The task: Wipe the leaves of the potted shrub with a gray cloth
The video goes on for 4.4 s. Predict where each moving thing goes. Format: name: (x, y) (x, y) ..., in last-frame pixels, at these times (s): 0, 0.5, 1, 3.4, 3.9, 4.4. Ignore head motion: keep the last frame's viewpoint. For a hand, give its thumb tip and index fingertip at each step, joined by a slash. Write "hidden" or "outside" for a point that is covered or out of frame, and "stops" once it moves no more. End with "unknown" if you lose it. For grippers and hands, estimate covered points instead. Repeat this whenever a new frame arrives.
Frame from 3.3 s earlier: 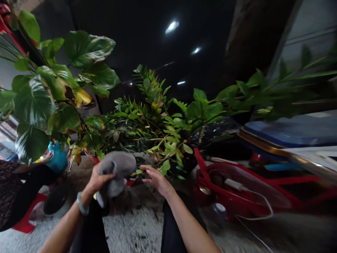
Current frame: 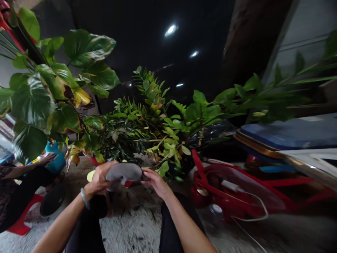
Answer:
gray and yellow cloth: (122, 174) (113, 183) (102, 171) (126, 174) (126, 173) (131, 169)
left hand: (116, 178)/(118, 166) (115, 179)/(111, 170) (103, 165)/(100, 159) (127, 177)/(131, 164) (125, 171)/(128, 161) (129, 170)/(132, 159)

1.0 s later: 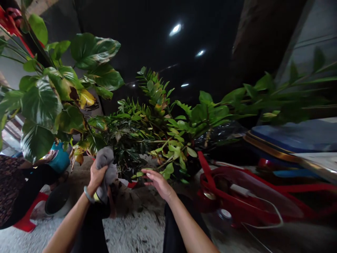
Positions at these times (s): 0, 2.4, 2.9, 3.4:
gray and yellow cloth: (106, 171) (130, 174) (130, 173) (135, 170)
left hand: (107, 165)/(104, 159) (131, 177)/(135, 164) (129, 171)/(132, 162) (133, 170)/(137, 159)

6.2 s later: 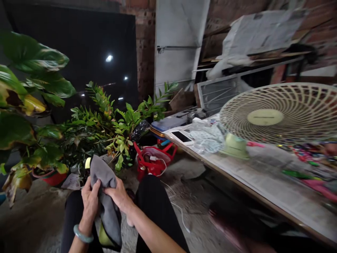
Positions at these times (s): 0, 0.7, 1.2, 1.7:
gray and yellow cloth: (106, 197) (89, 186) (77, 178) (74, 176)
left hand: (99, 179)/(98, 177) (70, 166)/(68, 168) (71, 169)/(71, 169) (73, 172)/(75, 174)

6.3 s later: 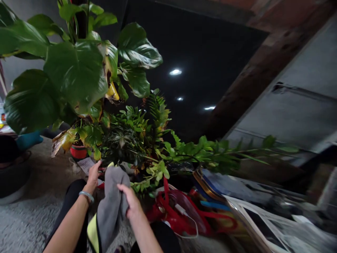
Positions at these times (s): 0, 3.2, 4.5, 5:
gray and yellow cloth: hidden (116, 191) (101, 196) (107, 199)

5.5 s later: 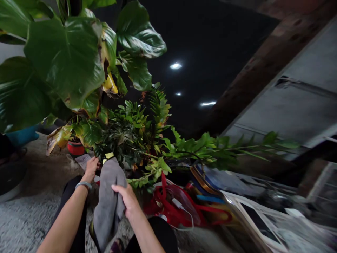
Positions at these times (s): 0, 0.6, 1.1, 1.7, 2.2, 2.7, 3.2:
gray and yellow cloth: (109, 200) (103, 203) (106, 204) (123, 181) (118, 192) (129, 194) (178, 155)
left hand: (103, 155)/(99, 161) (102, 156)/(99, 161) (102, 156)/(98, 162) (106, 165)/(112, 166) (117, 179)/(112, 178) (135, 197)/(130, 190) (100, 157)/(100, 155)
right hand: (113, 184)/(114, 181) (113, 182)/(113, 180) (117, 179)/(117, 179) (119, 184)/(122, 176) (118, 199)/(131, 179) (131, 208)/(128, 193) (170, 156)/(176, 156)

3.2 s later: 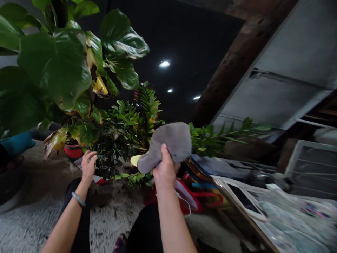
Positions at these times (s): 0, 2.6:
gray and yellow cloth: (165, 146) (99, 144)
right hand: (158, 147)/(165, 148) (97, 152)/(101, 144)

